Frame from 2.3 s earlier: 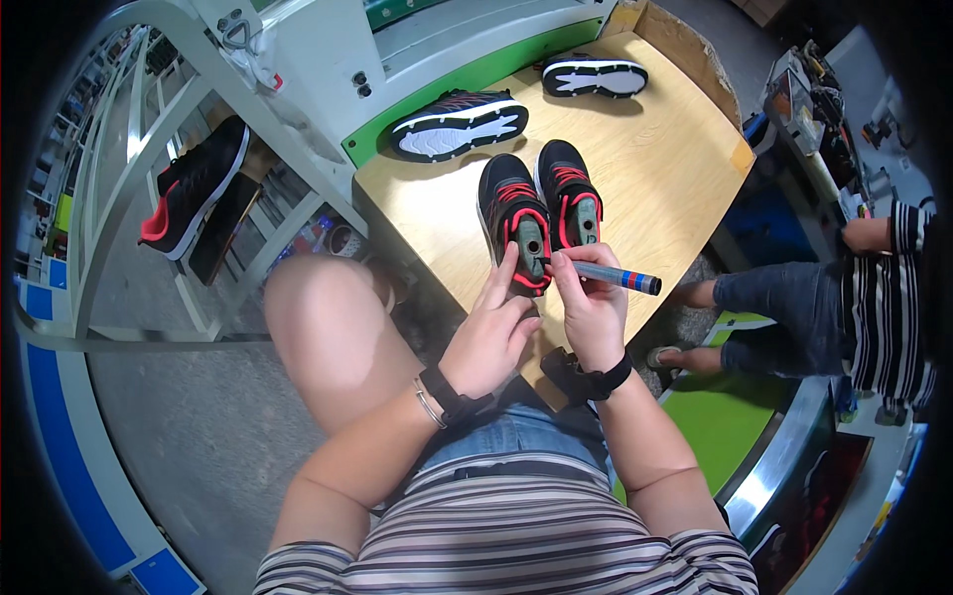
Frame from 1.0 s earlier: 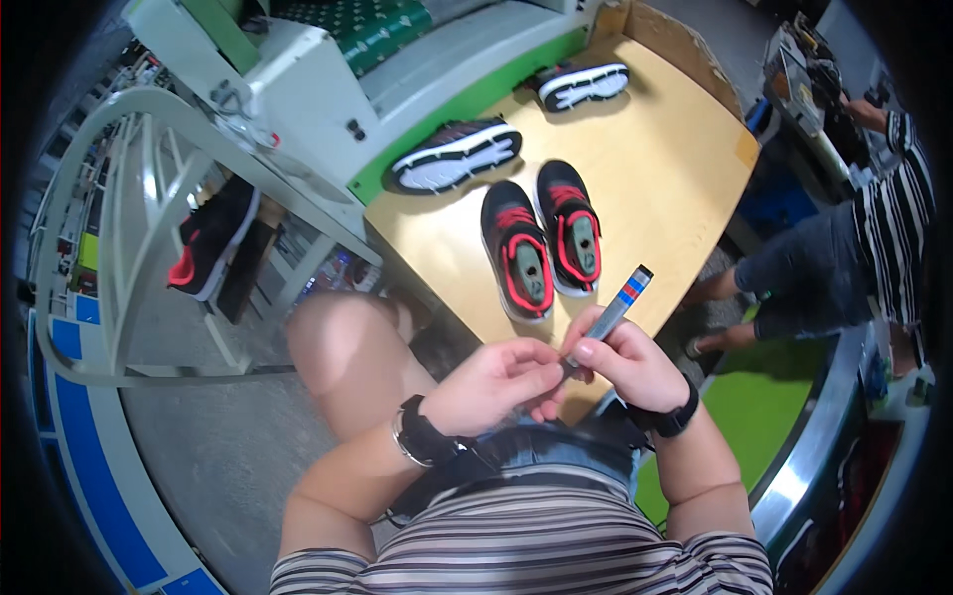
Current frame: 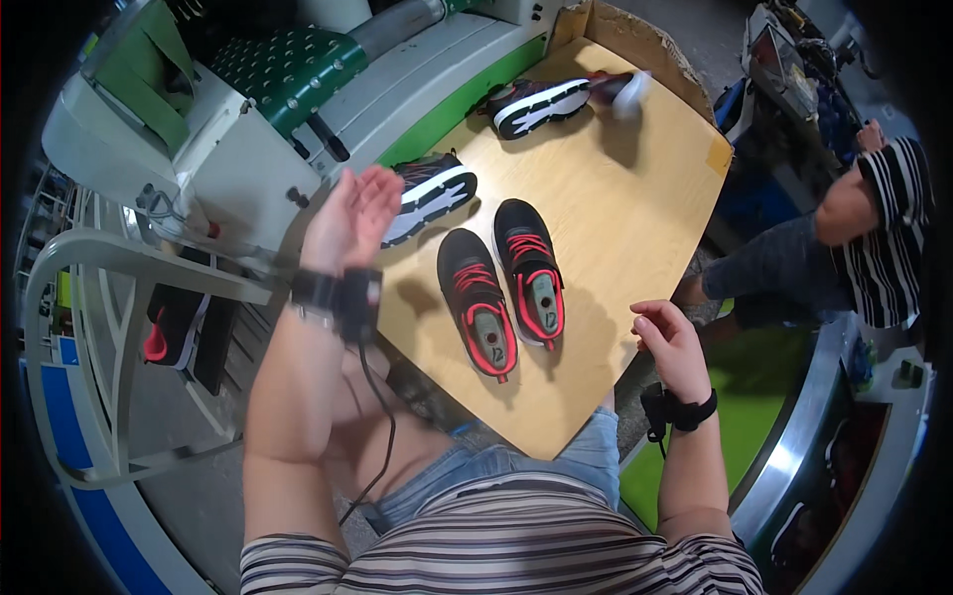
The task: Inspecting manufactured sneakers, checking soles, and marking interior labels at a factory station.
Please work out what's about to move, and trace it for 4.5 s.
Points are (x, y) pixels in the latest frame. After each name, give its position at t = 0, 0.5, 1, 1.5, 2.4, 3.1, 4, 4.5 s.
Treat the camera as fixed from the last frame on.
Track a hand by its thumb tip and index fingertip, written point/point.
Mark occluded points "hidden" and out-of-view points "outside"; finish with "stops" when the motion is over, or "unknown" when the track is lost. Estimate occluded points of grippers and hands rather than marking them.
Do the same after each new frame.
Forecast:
black and red sneaker: (476, 302) (474, 296) (356, 118) (276, 44) stops
black and red sneaker: (529, 271) (526, 271) (558, 187) outside stops
black and red sneaker: (429, 198) (429, 198) (429, 198) (429, 198) (469, 308) (406, 299) (326, 81) (287, 42)
black and red sneaker: (618, 92) (618, 92) (618, 92) (618, 92) (587, 227) (481, 301) (529, 267) outside
left hand: (345, 170)/(375, 172) (518, 359)/(452, 286) (410, 155)/(289, 87) (407, 141)/(345, 76) (449, 306)/(476, 270) (441, 354)/(374, 288) (356, 97)/(250, 66) (327, 16)/(251, 22)
right hand: (638, 321)/(635, 312) (528, 361)/(569, 263) (590, 221)/(629, 173) (458, 4)/outside (593, 244)/(614, 197) (494, 344)/(511, 281) (532, 325)/(571, 262) outside

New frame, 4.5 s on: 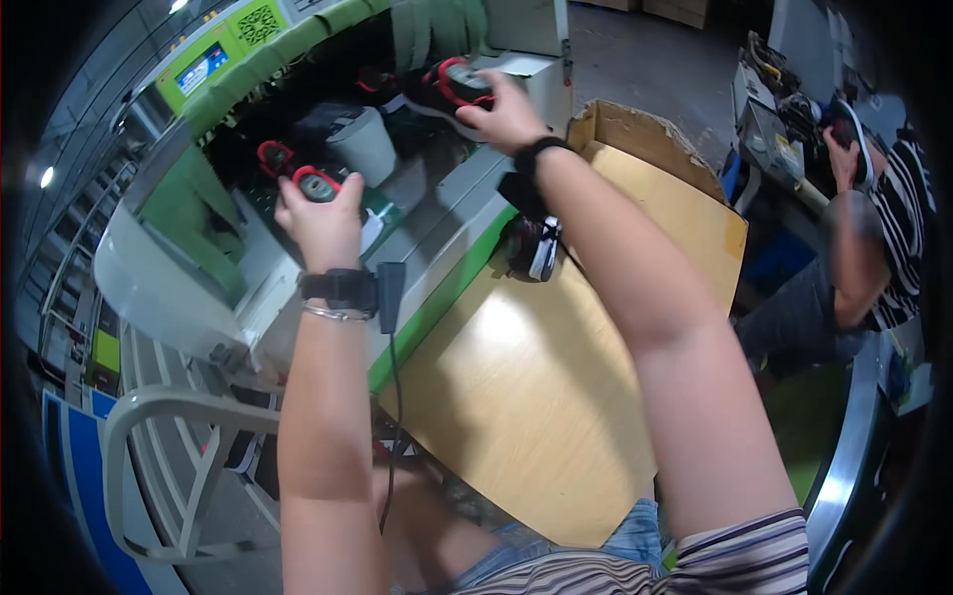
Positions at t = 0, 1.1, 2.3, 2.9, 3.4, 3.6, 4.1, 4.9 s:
black and red sneaker: (322, 187) (273, 178) (273, 178) (273, 178) (273, 178) (273, 178) hidden hidden
black and red sneaker: (529, 245) (557, 328) (491, 457) (322, 208) (247, 226) stops
black and red sneaker: (447, 92) (388, 89) (388, 89) (388, 89) (388, 89) (388, 89) hidden hidden
black and red sneaker: hidden (657, 324) (561, 428) (577, 409) (399, 110) (364, 156) stops
black and red sneaker: hidden hidden (529, 279) (529, 279) (529, 279) (529, 279) (570, 353) (506, 451)
left hand: (357, 176)/(286, 173) (527, 386)/(544, 323) (523, 466)/(463, 421) (373, 188)/(274, 177) (433, 278)/(351, 214) (511, 443)/(476, 387) (532, 440)/(487, 403) (561, 472)/(509, 413)
right hand: (460, 113)/(478, 73) (645, 353)/(674, 314) (562, 454)/(590, 389) (605, 410)/(622, 362) (463, 106)/(481, 66) (464, 212)/(490, 159) (580, 362)/(597, 303) (541, 494)/(542, 419)

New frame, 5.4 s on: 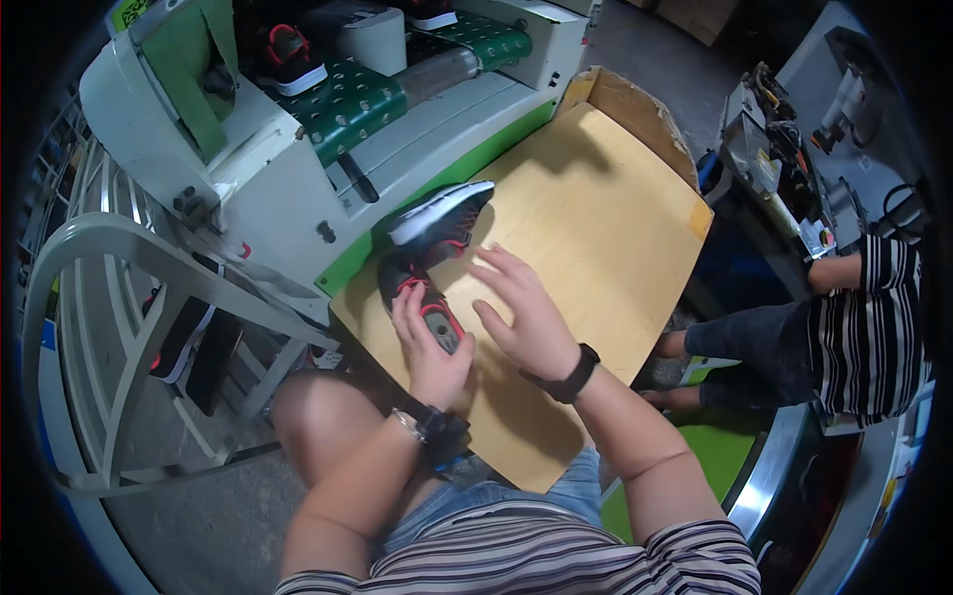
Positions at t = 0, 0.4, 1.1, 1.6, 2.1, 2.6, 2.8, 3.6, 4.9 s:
black and red sneaker: (420, 305) (419, 302) (417, 305) (432, 307) (364, 72) (317, 81) (317, 81) (317, 81) hidden
black and red sneaker: (442, 220) (406, 233) (520, 280) (500, 285) (500, 19) (451, 21) (451, 21) (451, 21) hidden
black and red sneaker: hidden hidden hidden hidden hidden (553, 135) (553, 135) (554, 295) (556, 346)
left hand: (463, 335)/(419, 286) (469, 336)/(421, 288) (471, 340)/(405, 284) (459, 334)/(406, 279) (407, 64)/(316, 41) (471, 361)/(427, 317) (476, 343)/(438, 295) (482, 339)/(455, 297) (427, 326)/(416, 298)
right hand: (481, 308)/(473, 270) (413, 228)/(416, 206) (522, 313)/(567, 253) (509, 324)/(535, 283) (520, 30)/(545, 2) (471, 343)/(459, 299) (480, 312)/(476, 277) (571, 313)/(617, 286) (565, 335)/(579, 292)

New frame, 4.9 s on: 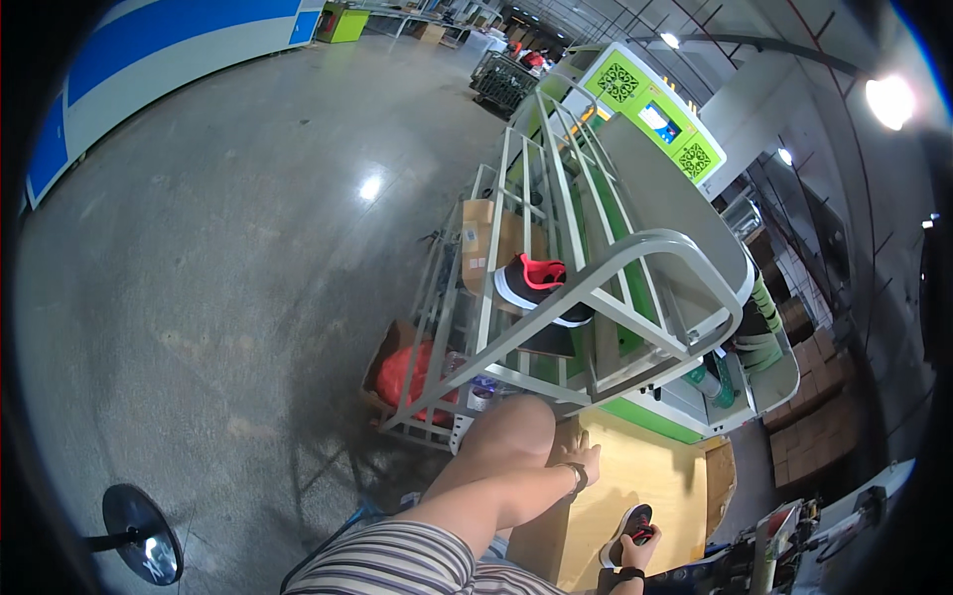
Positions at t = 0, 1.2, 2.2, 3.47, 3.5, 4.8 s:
black and red sneaker: (628, 535) (640, 532) (663, 523) (671, 529) (673, 530) (756, 373)
black and red sneaker: hidden hidden hidden (775, 509) (775, 509) (695, 491)
left hand: (593, 467)/(597, 451) (594, 506)/(610, 481) (594, 504)/(609, 476) (653, 470)/(655, 447) (660, 468)/(661, 446) (668, 467)/(675, 503)
right hand: (626, 539)/(652, 525) (620, 541)/(648, 528) (621, 532)/(647, 523) (608, 546)/(639, 541) (607, 547)/(638, 542) (670, 507)/(699, 497)

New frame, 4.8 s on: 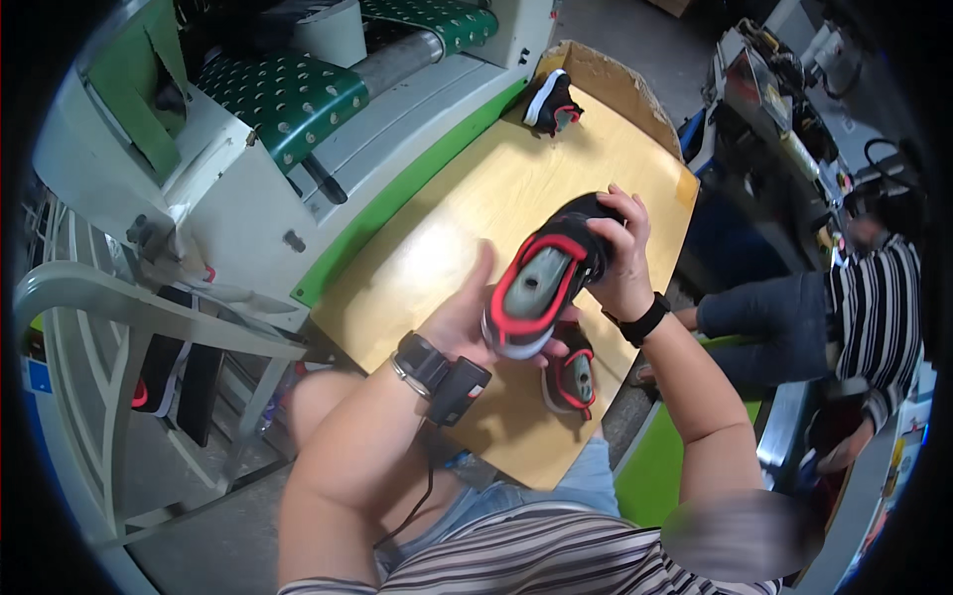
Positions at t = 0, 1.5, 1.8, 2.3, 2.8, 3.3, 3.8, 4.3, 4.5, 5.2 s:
black and red sneaker: (551, 103) (558, 97) (504, 189) (477, 253) (381, 113) (306, 107) (299, 115) (288, 125) (297, 121) (331, 95)
black and red sneaker: (548, 275) (230, 52) stops
black and red sneaker: hidden hidden hidden (632, 163) (651, 169) (500, 305) (481, 325) stops
left hand: (479, 244)/(559, 269) (364, 149)/(383, 130) (388, 166)/(389, 159) (417, 177)/(401, 172) (323, 155)/(398, 109) (277, 167)/(345, 92) (286, 176)/(357, 101) (264, 175)/(338, 103) (273, 172)/(352, 103) (316, 146)/(353, 108)
right hand: (567, 258)/(588, 219) (536, 125)/(569, 107) (531, 259)/(529, 200) (500, 268)/(514, 239) (669, 147)/(704, 143) (520, 351)/(541, 315) (506, 364)/(526, 324) unknown

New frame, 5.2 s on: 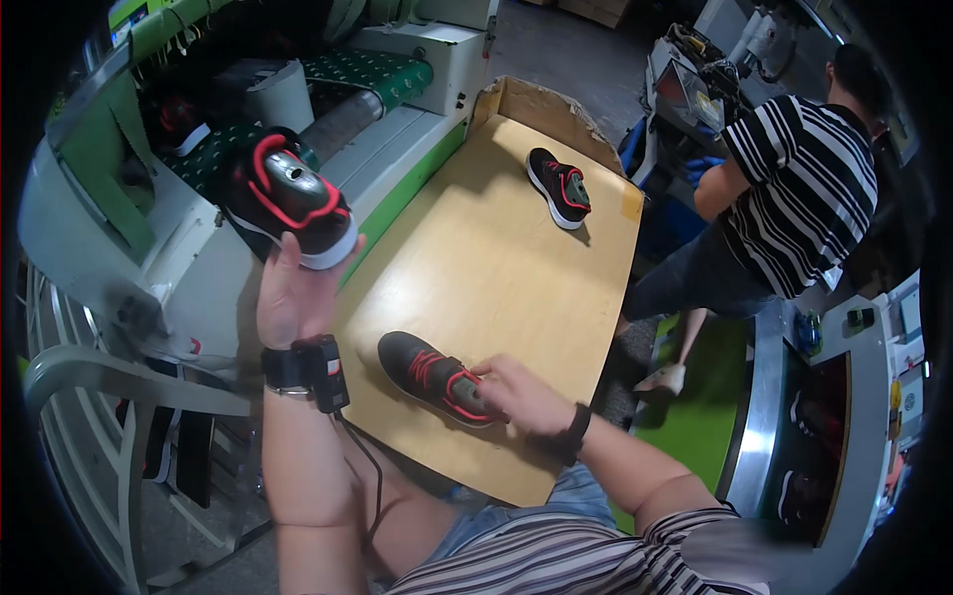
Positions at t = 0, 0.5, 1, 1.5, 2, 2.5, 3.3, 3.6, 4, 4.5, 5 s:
black and red sneaker: (290, 196) (254, 168) (235, 152) (203, 141) stops
black and red sneaker: (436, 379) (441, 378) (441, 378) (441, 378) (441, 378) (441, 378) (437, 362) (428, 223) (315, 194) (338, 196) (329, 192)
black and red sneaker: (558, 187) (542, 187) (376, 37) (315, 44) (315, 44) (315, 44) (315, 44) (315, 44) hidden hidden hidden
black and red sneaker: hidden hidden hidden hidden hidden hidden (532, 184) (532, 184) (532, 184) (441, 294) (405, 388)
left hand: (278, 234)/(304, 194) (286, 215)/(304, 197) (275, 209)/(293, 193) (324, 221)/(332, 202) (331, 224)/(342, 210) (311, 225)/(321, 210) (361, 237)/(365, 228) (359, 235)/(415, 236) (260, 235)/(337, 187) (279, 230)/(358, 188) (289, 230)/(355, 193)
right hand: (475, 391)/(481, 361) (548, 206)/(569, 198) (409, 50)/(434, 11) (481, 336)/(474, 283) (535, 464)/(522, 387) (534, 463)/(523, 384) (457, 375)/(469, 320) (470, 270)/(483, 213) (457, 317)/(471, 276) (456, 318)/(454, 260) (430, 407)/(420, 353)

